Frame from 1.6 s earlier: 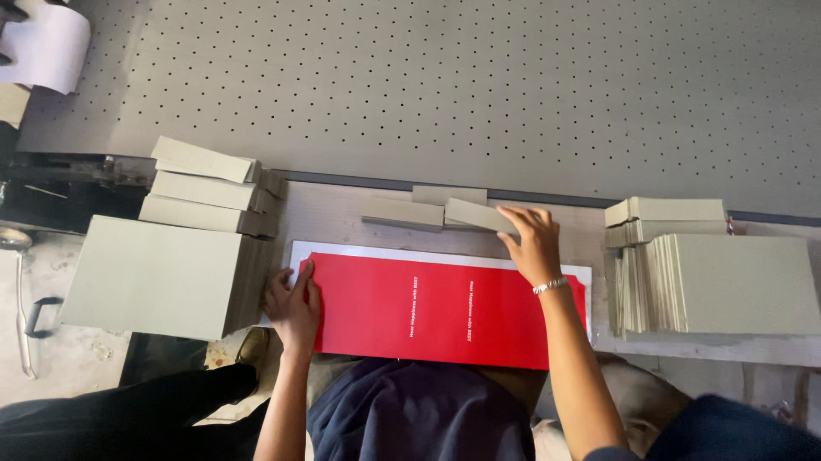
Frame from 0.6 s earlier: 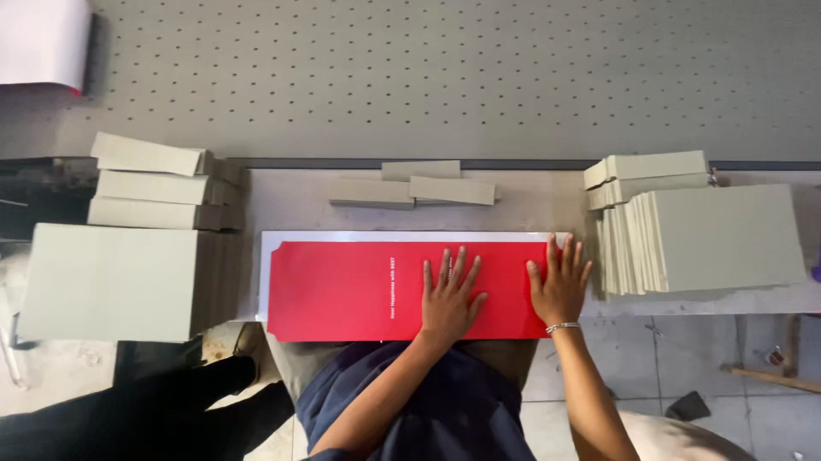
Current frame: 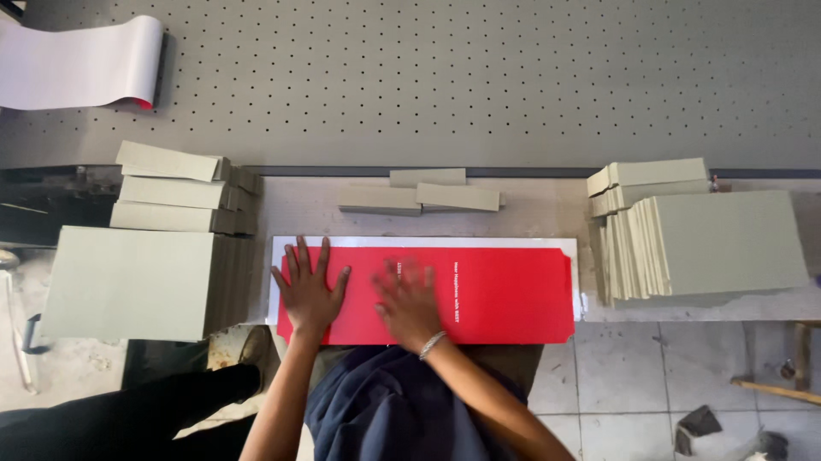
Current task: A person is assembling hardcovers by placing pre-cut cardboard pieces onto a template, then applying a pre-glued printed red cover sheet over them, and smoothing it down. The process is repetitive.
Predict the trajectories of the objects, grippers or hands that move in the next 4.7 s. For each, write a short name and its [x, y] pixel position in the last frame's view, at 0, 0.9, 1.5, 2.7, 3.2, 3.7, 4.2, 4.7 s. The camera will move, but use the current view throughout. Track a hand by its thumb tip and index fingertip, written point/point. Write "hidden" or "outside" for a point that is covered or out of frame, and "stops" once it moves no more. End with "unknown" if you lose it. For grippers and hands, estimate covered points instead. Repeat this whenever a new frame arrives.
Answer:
red printed cover sheet: [426, 296] [428, 293] [443, 224] [609, 106] stops
large grey cardboard panel: [729, 242] [729, 242] [729, 242] [729, 242] [718, 249] [528, 316] [504, 300] [509, 297]
left hand: [350, 270]/[326, 240] [415, 331]/[435, 320] [271, 222]/[264, 206] [369, 248]/[366, 230] unknown
right hand: [376, 302]/[370, 272] [457, 326]/[434, 310] [608, 232]/[615, 221] [622, 206]/[656, 182] [648, 296]/[689, 257] [514, 340]/[499, 328] [482, 337]/[474, 311] [485, 337]/[474, 308]

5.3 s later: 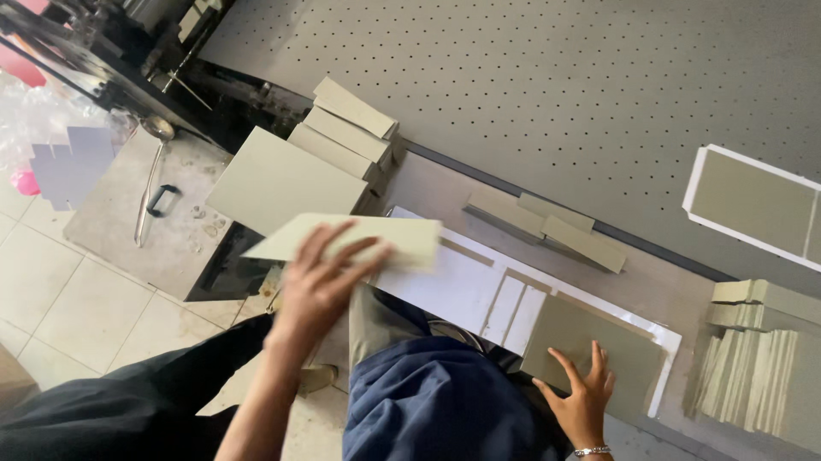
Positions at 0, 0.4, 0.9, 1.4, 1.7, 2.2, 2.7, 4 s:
large grey cardboard panel: [353, 242] [428, 281] [433, 276] stops
narrow grey cardboard spine strip: hidden hidden hidden hidden [518, 210] [521, 202] [504, 294] [493, 311]
narrow grey cardboard spine strip: hidden hidden hidden hidden [569, 232] [582, 235] [533, 311] [516, 321]
left hand: [356, 259]/[388, 245] [429, 328]/[448, 319] [435, 323]/[454, 316] [469, 302]/[471, 284] [496, 212]/[511, 185] [486, 220]/[497, 195] [502, 336]/[506, 303] [498, 321]/[515, 289]
right hand: [537, 382]/[552, 351] [531, 380]/[548, 348] [526, 377]/[548, 348] [530, 334]/[548, 311] [576, 265]/[599, 239] [587, 257]/[601, 236] [514, 339]/[531, 323] [516, 324]/[537, 293]

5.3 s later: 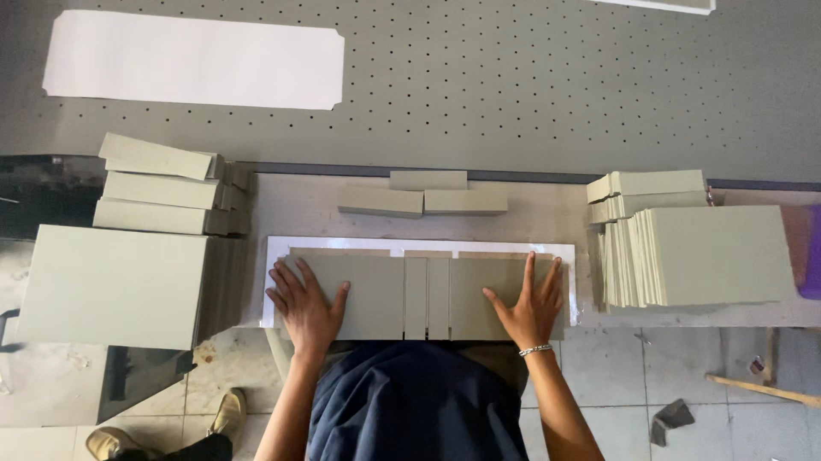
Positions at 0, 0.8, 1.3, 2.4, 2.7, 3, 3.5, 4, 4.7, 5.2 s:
red printed cover sheet: [194, 60] [194, 60] [255, 55] [485, 214] [469, 294] [434, 318] [434, 305] [451, 311] [435, 322] [425, 322]
large grey cardboard panel: [348, 297] [341, 292] [335, 291] [352, 367] [352, 367] hidden hidden hidden hidden hidden
left hand: [349, 287]/[299, 262] [347, 282]/[296, 259] [347, 283]/[296, 262] [281, 191]/[252, 164] [274, 269]/[281, 246] [254, 303]/[261, 285] [257, 286]/[264, 258] [268, 295]/[282, 269] [291, 304]/[292, 268] [289, 301]/[299, 264]
right hand: [482, 291]/[533, 253] [403, 152]/[403, 104] [425, 124]/[412, 96] [705, 106]/[748, 49] [615, 233]/[639, 186] [561, 298]/[577, 275] stops

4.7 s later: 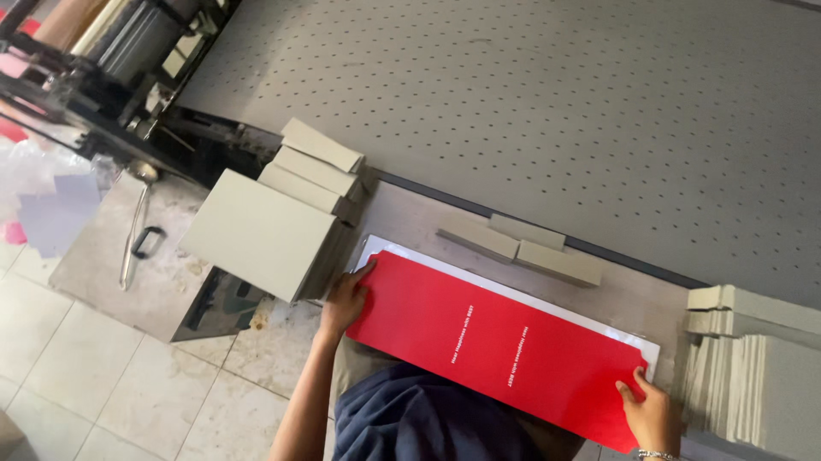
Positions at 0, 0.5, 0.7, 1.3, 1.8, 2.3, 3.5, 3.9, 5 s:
red printed cover sheet: [491, 347] [490, 344] [490, 344] [490, 339] [489, 336] [493, 340] [501, 334] [500, 336] [548, 226]
left hand: [360, 291]/[372, 260] [360, 288]/[378, 260] [360, 286]/[379, 260] [370, 285]/[379, 257] [362, 285]/[372, 257] [571, 387]/[585, 353] [478, 394]/[499, 341] [473, 359]/[501, 359] [417, 155]/[402, 160]
right hand: [618, 382]/[632, 370] [620, 382]/[638, 371] [621, 384]/[638, 372] [538, 335]/[563, 309] [533, 334]/[562, 305] [583, 348]/[625, 327] [492, 392]/[499, 347] [517, 372]/[502, 348] [711, 253]/[724, 253]

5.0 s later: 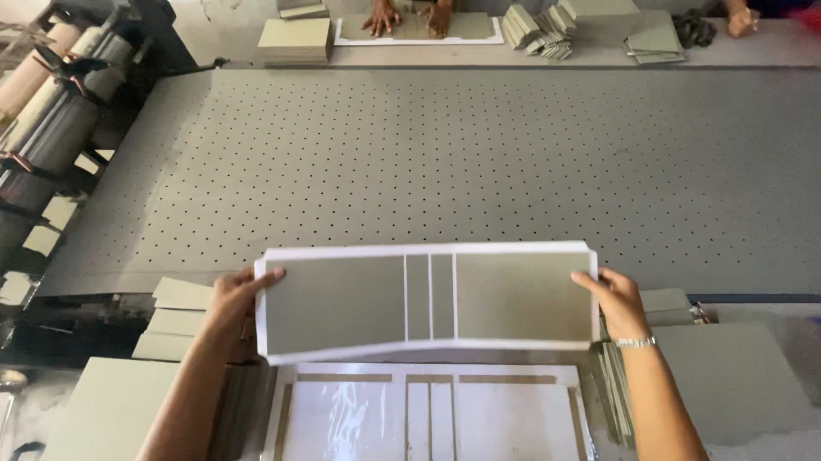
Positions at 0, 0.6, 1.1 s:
red printed cover sheet: [430, 300] [443, 209] [474, 209]
large grey cardboard panel: [523, 296] [503, 211] [537, 212]
large grey cardboard panel: [336, 303] [380, 207] [414, 207]
narrow grey cardboard spine strip: [418, 297] [434, 209] [466, 209]
narrow grey cardboard spine strip: [443, 296] [451, 209] [483, 210]
left hand: [293, 277]/[284, 283] [380, 267]/[373, 244] [374, 291]/[372, 276]
right hand: [567, 275]/[578, 270] [502, 249]/[512, 233] [514, 330]/[525, 314]

